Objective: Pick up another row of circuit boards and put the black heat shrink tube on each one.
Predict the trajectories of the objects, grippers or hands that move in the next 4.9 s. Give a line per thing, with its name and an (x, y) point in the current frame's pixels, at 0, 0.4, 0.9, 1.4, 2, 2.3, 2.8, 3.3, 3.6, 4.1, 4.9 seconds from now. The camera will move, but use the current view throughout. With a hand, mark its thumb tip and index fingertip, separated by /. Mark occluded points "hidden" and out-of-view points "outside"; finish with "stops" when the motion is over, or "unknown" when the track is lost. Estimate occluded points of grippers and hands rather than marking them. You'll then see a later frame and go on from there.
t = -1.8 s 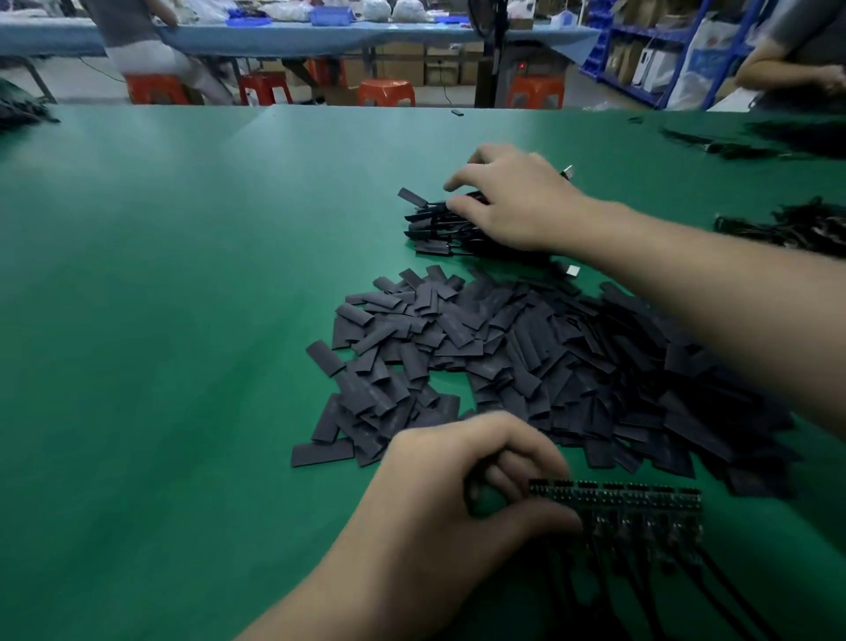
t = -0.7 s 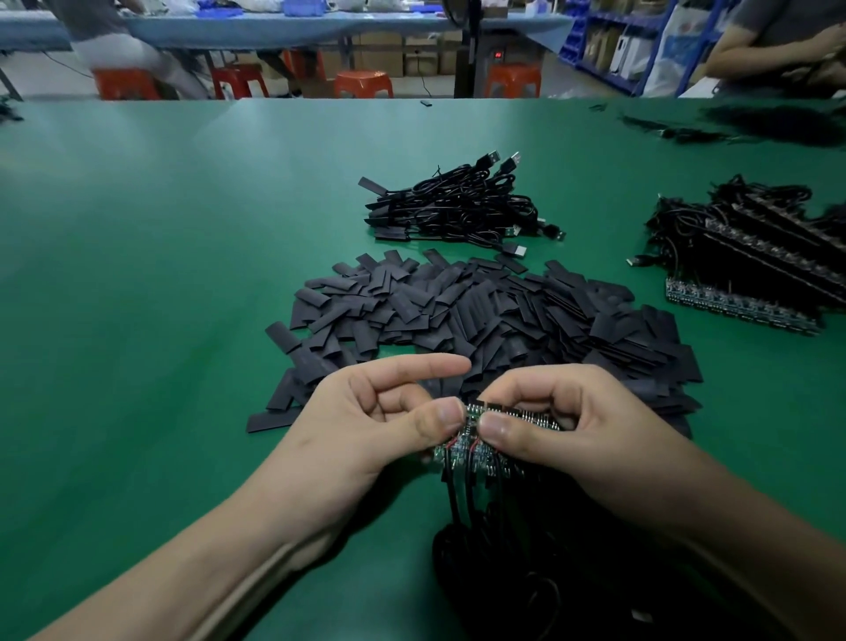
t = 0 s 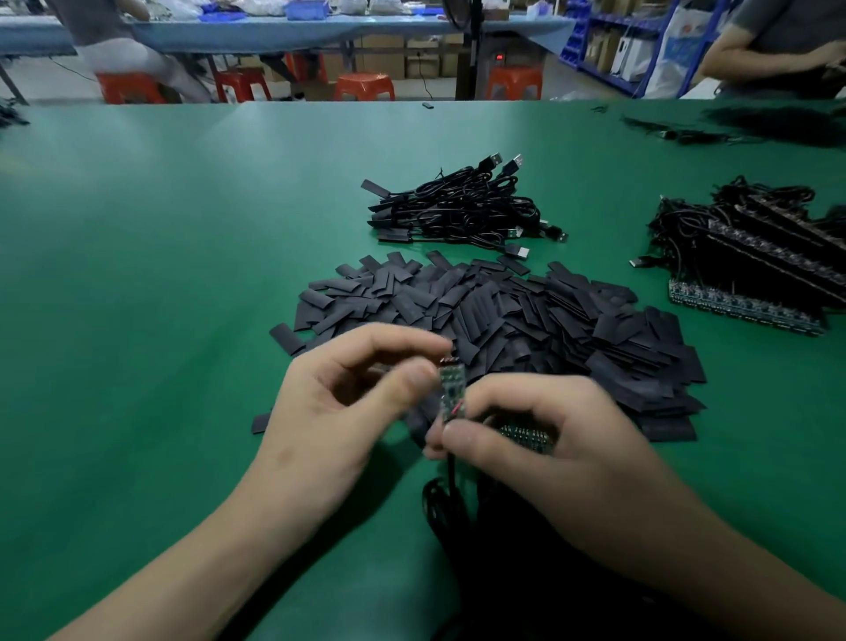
row of green circuit boards with cables: (526, 437) (498, 454) stops
small circuit board with black USB cable: (452, 387) (684, 198) (485, 372) (509, 372) (499, 416) (492, 422) (486, 399) (463, 410) (460, 391) (454, 374) (451, 375)
black heat shrink tube: hidden (432, 431) (465, 430) (441, 387) (450, 414) (450, 420) (446, 399) (452, 409) (443, 391) (451, 371) (449, 372)
left hand: (438, 369)/(448, 353) (437, 410)/(452, 397) (468, 412)/(466, 379) (462, 399)/(437, 345) (473, 432)/(461, 383) (476, 432)/(460, 380) (468, 419)/(453, 364) (486, 424)/(468, 365) (461, 402)/(451, 354) (489, 415)/(450, 332) (482, 401)/(448, 324)
right hand: (439, 428)/(438, 440) (685, 242)/(641, 274) (483, 396)/(485, 428) (522, 351)/(518, 413) (507, 403)/(526, 443) (503, 414)/(519, 458) (513, 401)/(517, 405) (499, 415)/(495, 412) (499, 406)/(491, 407) (492, 410)/(484, 412) (493, 416)/(481, 407)

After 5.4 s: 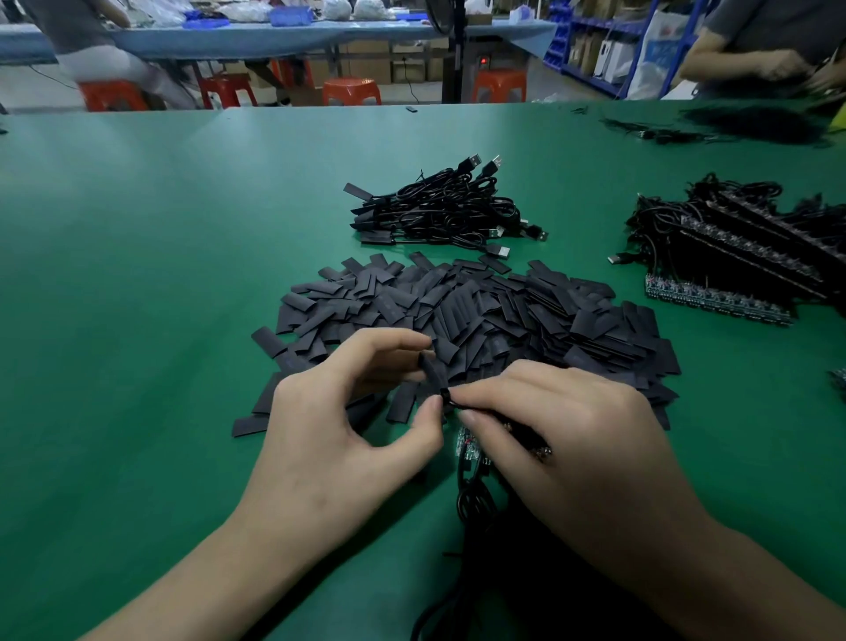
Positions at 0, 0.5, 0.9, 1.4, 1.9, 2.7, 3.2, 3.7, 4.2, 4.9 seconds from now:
row of green circuit boards with cables: (473, 447) (473, 447) (473, 447) (473, 447) (495, 444) (499, 437) (481, 424) (487, 430) (527, 439) (497, 501)
small circuit board with black USB cable: (435, 374) (437, 381) (422, 365) (430, 168) (384, 200) hidden hidden hidden hidden hidden
black heat shrink tube: (434, 371) (436, 378) (420, 362) (427, 167) (379, 199) hidden hidden hidden hidden hidden
small circuit board with black USB cable: hidden hidden hidden hidden hidden hidden (435, 420) (434, 426) (417, 402) (530, 312)
left hand: (437, 407)/(433, 347) (425, 381)/(417, 337) (447, 391)/(410, 313) (503, 478)/(478, 426) (496, 492)/(486, 416) (479, 487)/(470, 378) (452, 432)/(444, 380) (441, 431)/(454, 370) (445, 407)/(432, 344) (460, 450)/(435, 442)
right hand: (469, 403)/(454, 395) (469, 412)/(451, 405) (466, 413)/(460, 401) (463, 171)/(457, 169) (393, 186)/(383, 181) (463, 429)/(482, 413) (448, 418)/(455, 428) (450, 422)/(454, 432) (490, 431)/(491, 447) (499, 357)/(492, 370)

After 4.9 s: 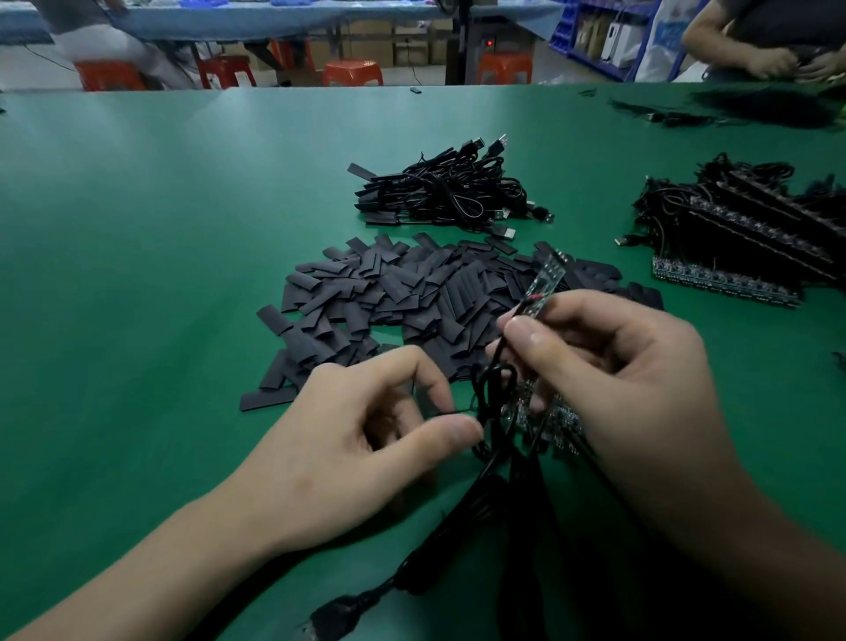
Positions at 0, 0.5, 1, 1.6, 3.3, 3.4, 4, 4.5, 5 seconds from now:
small circuit board with black USB cable: (543, 283) (703, 183) (505, 342) (471, 349) (484, 423) (480, 418) (466, 386) (462, 385) (447, 366)
black heat shrink tube: hidden hidden (417, 436) (445, 391) (455, 417) (451, 415) (431, 384) (431, 381) (435, 364)
left hand: (471, 419)/(445, 413) (478, 466)/(487, 435) (432, 437)/(443, 404) (463, 416)/(455, 370) (474, 442)/(475, 409) (460, 425)/(462, 390) (451, 402)/(461, 369) (449, 394)/(460, 371) (444, 376)/(453, 335)
right hand: (511, 328)/(503, 342) (692, 218)/(663, 242) (518, 364)/(534, 383) (468, 383)/(486, 420) (482, 418)/(512, 461) (484, 411)/(495, 445) (491, 387)/(489, 388) (489, 382)/(484, 381) (478, 388)/(483, 398)

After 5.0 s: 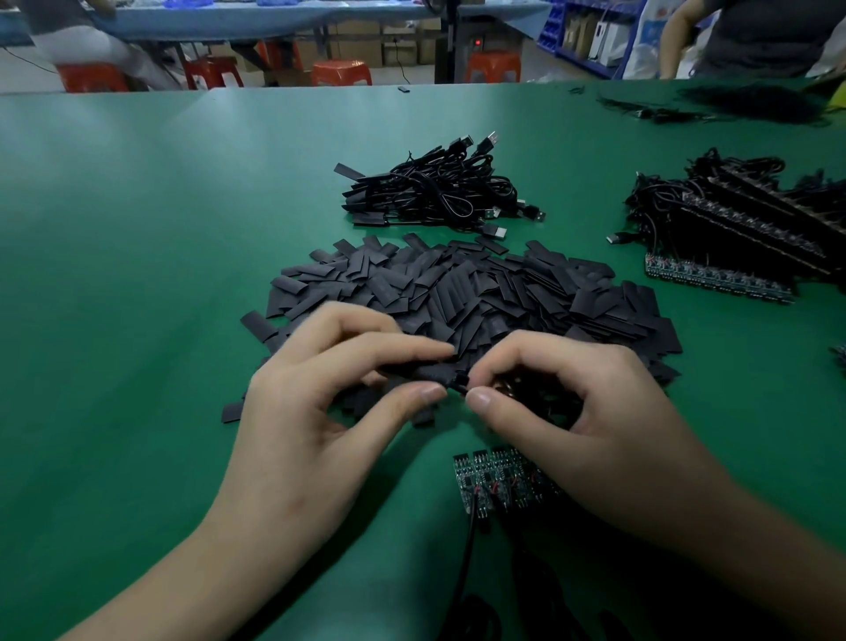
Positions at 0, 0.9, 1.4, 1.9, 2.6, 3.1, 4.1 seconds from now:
row of green circuit boards with cables: (502, 478) (502, 478) (502, 478) (502, 478) (502, 478) (502, 478) (476, 395)
small circuit board with black USB cable: (436, 374) (433, 359) (429, 355) (433, 351) (424, 262) (374, 129) hidden
black heat shrink tube: (423, 373) (432, 356) (428, 353) (432, 348) (419, 257) (373, 129) hidden
left hand: (433, 385)/(442, 342) (451, 384)/(421, 308) (443, 379)/(411, 302) (442, 380)/(411, 309) (429, 365)/(382, 273) (532, 533)/(499, 439) (461, 427)/(451, 367)
right hand: (469, 396)/(474, 407) (472, 400)/(461, 392) (468, 399)/(457, 397) (473, 396)/(462, 391) (497, 342)/(484, 314) (410, 130)/(397, 95) (456, 398)/(464, 402)

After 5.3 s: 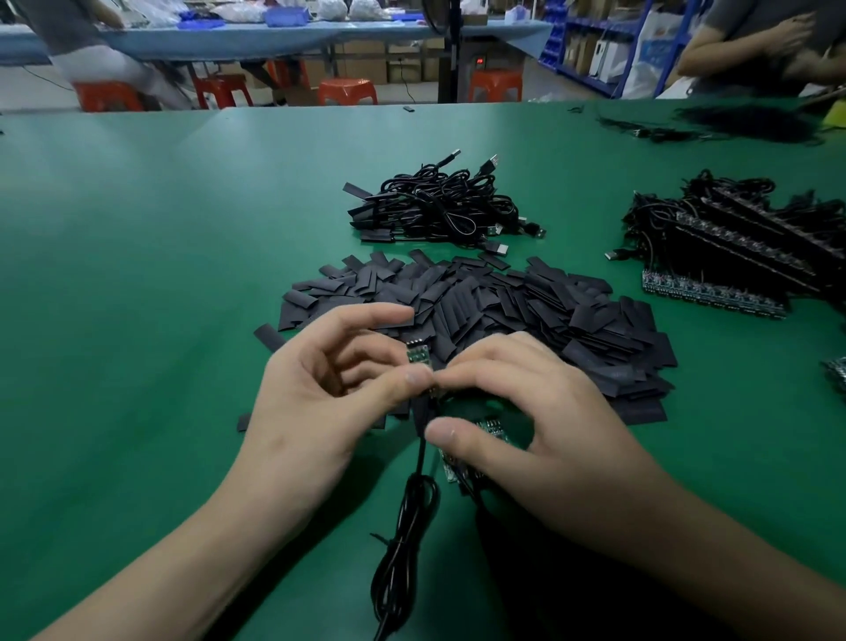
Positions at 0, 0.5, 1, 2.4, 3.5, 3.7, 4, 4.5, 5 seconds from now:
small circuit board with black USB cable: (420, 363) (647, 196) (501, 356) (481, 387) (479, 404) (474, 408) (468, 413) (467, 389) (457, 387)
black heat shrink tube: hidden (397, 390) (395, 363) (429, 381) (443, 404) (447, 409) (446, 414) (436, 391) (436, 389)
left hand: (434, 386)/(414, 322) (429, 419)/(414, 351) (383, 358)/(385, 345) (437, 398)/(439, 365) (456, 420)/(449, 388) (457, 422)/(456, 389) (460, 423)/(463, 392) (451, 402)/(454, 375) (452, 398)/(456, 371)
right hand: (428, 427)/(421, 392) (653, 229)/(630, 262) (510, 361)/(518, 389) (499, 378)/(515, 425) (484, 392)/(496, 436) (479, 402)/(491, 449) (474, 408)/(476, 445) (497, 392)/(493, 395) (489, 394)/(485, 380)

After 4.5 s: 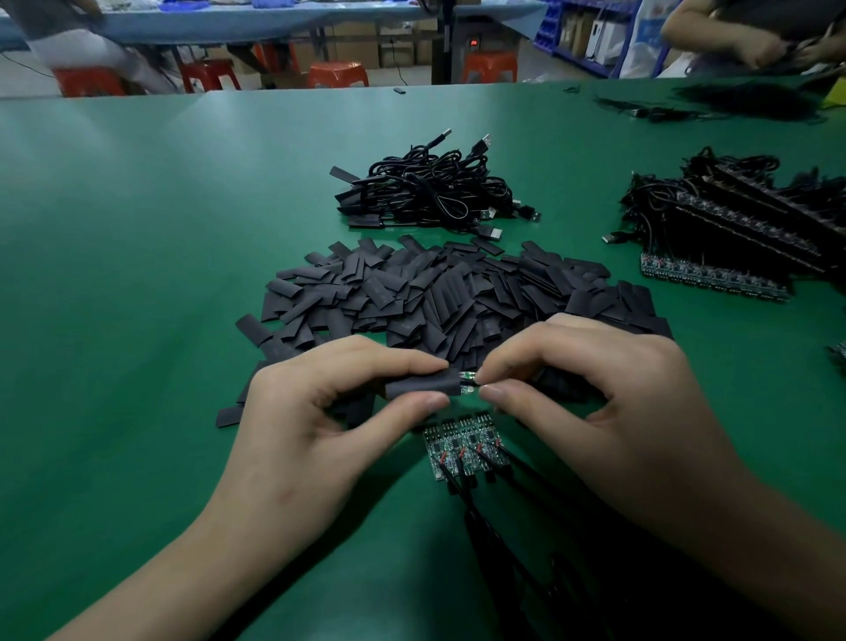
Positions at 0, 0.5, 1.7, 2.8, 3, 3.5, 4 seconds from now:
small circuit board with black USB cable: (457, 382) (446, 380) (437, 361) (429, 366) (432, 364) (433, 357) (409, 337)
black heat shrink tube: (423, 385) (424, 383) (435, 359) (428, 364) (431, 361) (432, 354) (407, 335)
left hand: (439, 396)/(443, 367) (440, 393)/(445, 363) (462, 396)/(434, 302) (422, 398)/(425, 330) (413, 386)/(423, 331) (449, 387)/(412, 294) (426, 363)/(385, 280)
right hand: (489, 385)/(485, 388) (480, 388)/(476, 373) (465, 399)/(461, 393) (453, 407)/(439, 374) (455, 404)/(441, 371) (467, 397)/(452, 365) (472, 409)/(471, 397)

